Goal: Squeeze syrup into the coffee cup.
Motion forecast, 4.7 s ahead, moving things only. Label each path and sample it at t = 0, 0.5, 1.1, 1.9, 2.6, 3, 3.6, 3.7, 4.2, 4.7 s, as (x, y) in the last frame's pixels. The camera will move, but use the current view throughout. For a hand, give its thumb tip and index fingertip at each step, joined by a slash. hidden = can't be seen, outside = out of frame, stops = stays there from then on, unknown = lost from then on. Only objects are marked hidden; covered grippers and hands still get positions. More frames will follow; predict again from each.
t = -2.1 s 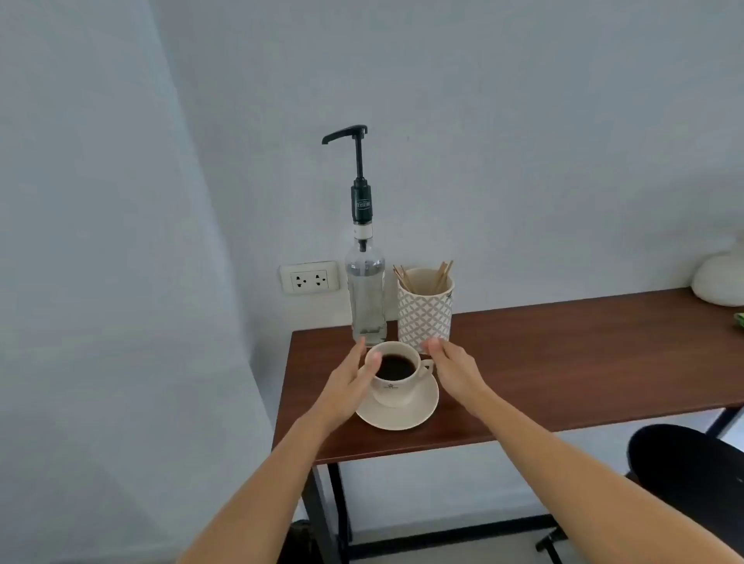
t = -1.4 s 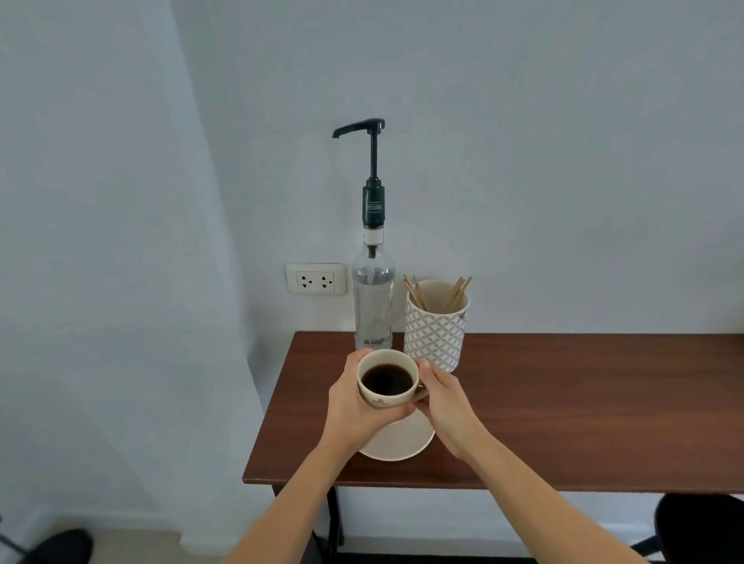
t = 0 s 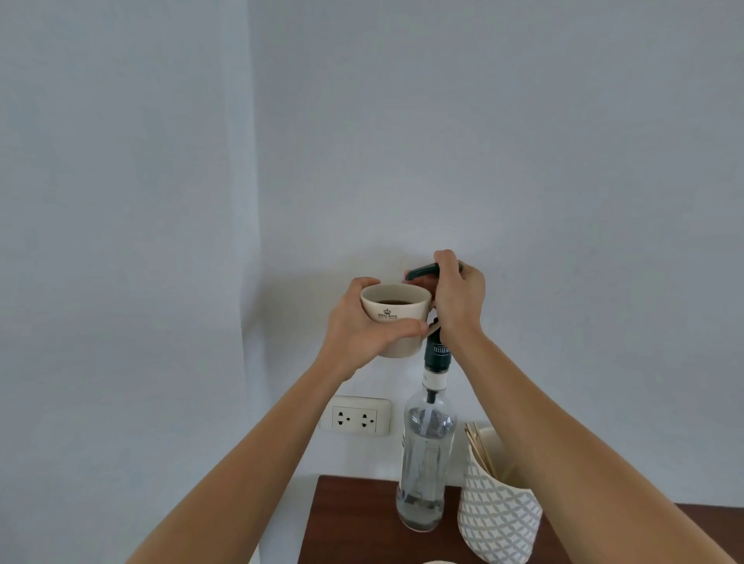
white coffee cup: (396, 317) (398, 319) (398, 322) (401, 322) (399, 320) (400, 323) (401, 323) (401, 323) (402, 320) (403, 354)
dark green syrup pump head: (432, 270) (435, 273) (434, 281) (435, 273) (432, 273) (433, 278) (432, 287) (432, 287) (433, 267) (438, 268)
left hand: (427, 328)/(387, 285) (429, 328)/(391, 284) (430, 331)/(393, 287) (432, 332)/(394, 287) (431, 329)/(392, 285) (431, 332)/(391, 287) (431, 331)/(391, 287) (431, 330)/(390, 287) (433, 327)/(393, 283) (440, 370)/(392, 310)
right hand: (436, 261)/(412, 283) (441, 268)/(420, 288) (441, 275)/(436, 297) (439, 267)/(414, 286) (438, 265)/(410, 284) (439, 271)/(423, 295) (439, 283)/(442, 302) (439, 284)/(441, 302) (436, 254)/(420, 278) (458, 314)/(451, 356)

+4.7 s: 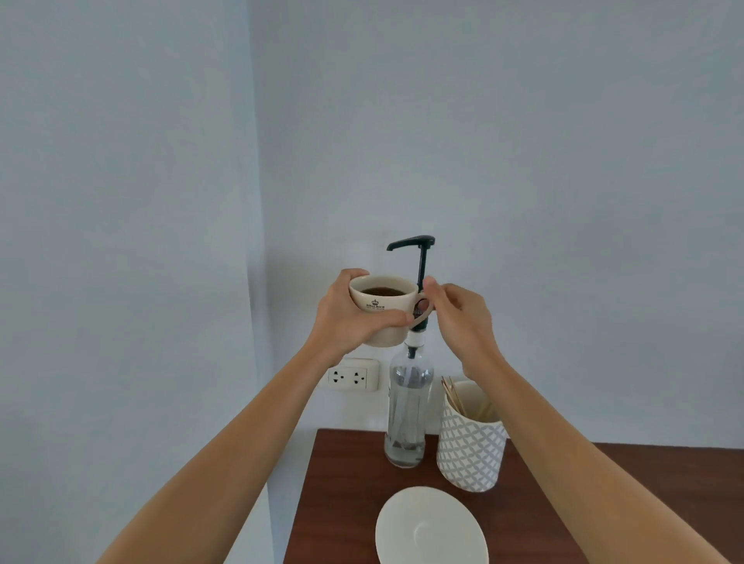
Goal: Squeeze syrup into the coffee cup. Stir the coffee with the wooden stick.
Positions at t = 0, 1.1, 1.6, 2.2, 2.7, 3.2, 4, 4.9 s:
white coffee cup: (384, 308) (444, 536) (446, 533) (440, 532) stops
wooden stir stick: hidden hidden hidden (499, 394) (436, 493) (451, 478) (464, 498) (459, 486)
left hand: (412, 318)/(376, 276) outside/(432, 493) outside/(431, 490) outside/(427, 496) stops
right hand: (429, 277)/(423, 311) (474, 527)/(454, 526) (512, 398)/(519, 399) (504, 377)/(512, 393) (443, 466)/(448, 467) (451, 461)/(450, 468) (460, 457)/(457, 461) (465, 449)/(460, 453)

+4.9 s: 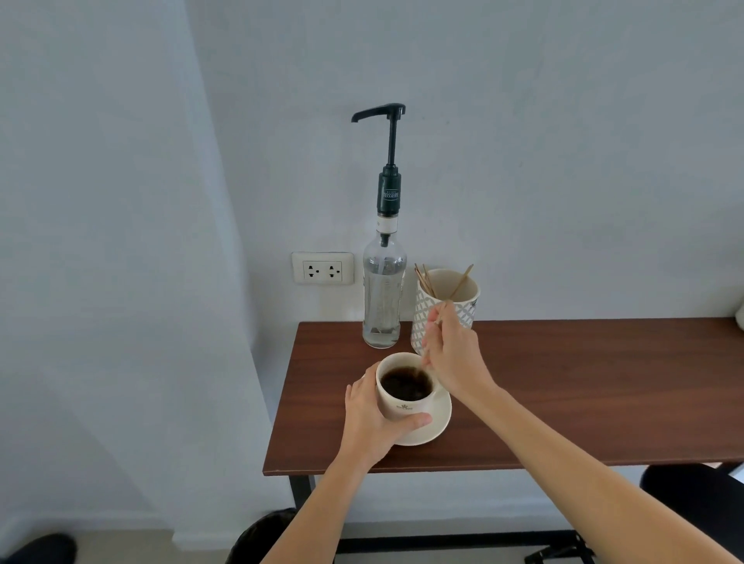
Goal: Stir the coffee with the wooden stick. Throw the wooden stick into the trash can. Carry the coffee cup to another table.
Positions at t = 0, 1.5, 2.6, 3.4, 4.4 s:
wooden stir stick: (427, 351) (451, 340) (197, 476) hidden hidden
left hand: (433, 417)/(398, 363) (439, 424)/(408, 363) (184, 406)/(183, 377) (189, 376)/(193, 361) (405, 406)/(386, 365)
right hand: (433, 321)/(429, 325) (463, 320)/(461, 324) (210, 466)/(206, 466) (200, 423)/(196, 408) (449, 369)/(431, 379)

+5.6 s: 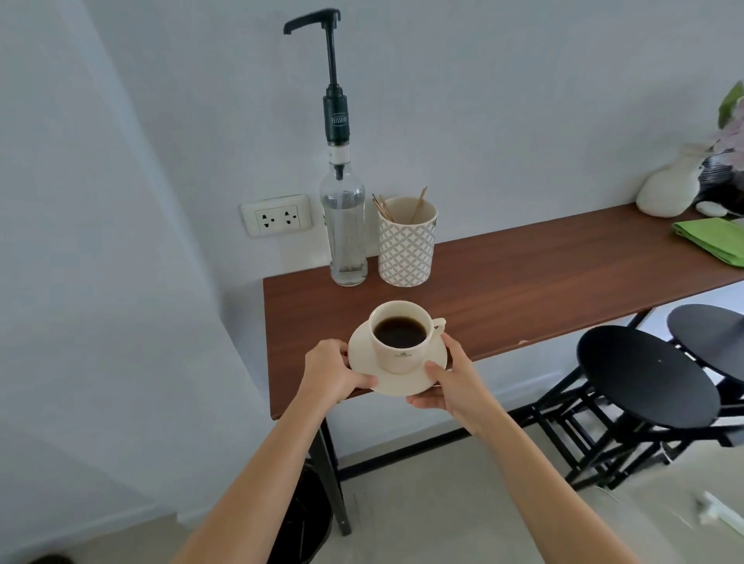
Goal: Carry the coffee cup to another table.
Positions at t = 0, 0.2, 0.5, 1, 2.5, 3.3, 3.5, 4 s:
white coffee cup: (400, 338) (405, 345) (400, 353) (287, 439) hidden hidden hidden hidden
white saucer: (398, 358) (401, 366) (403, 376) (301, 462) hidden hidden hidden hidden
left hand: (377, 378)/(353, 354) (381, 392)/(359, 367) (388, 408)/(360, 379) (290, 546)/(239, 491) unknown
right hand: (421, 362)/(427, 331) (426, 373)/(431, 342) (430, 378)/(427, 344) (339, 445)/(320, 402) unknown

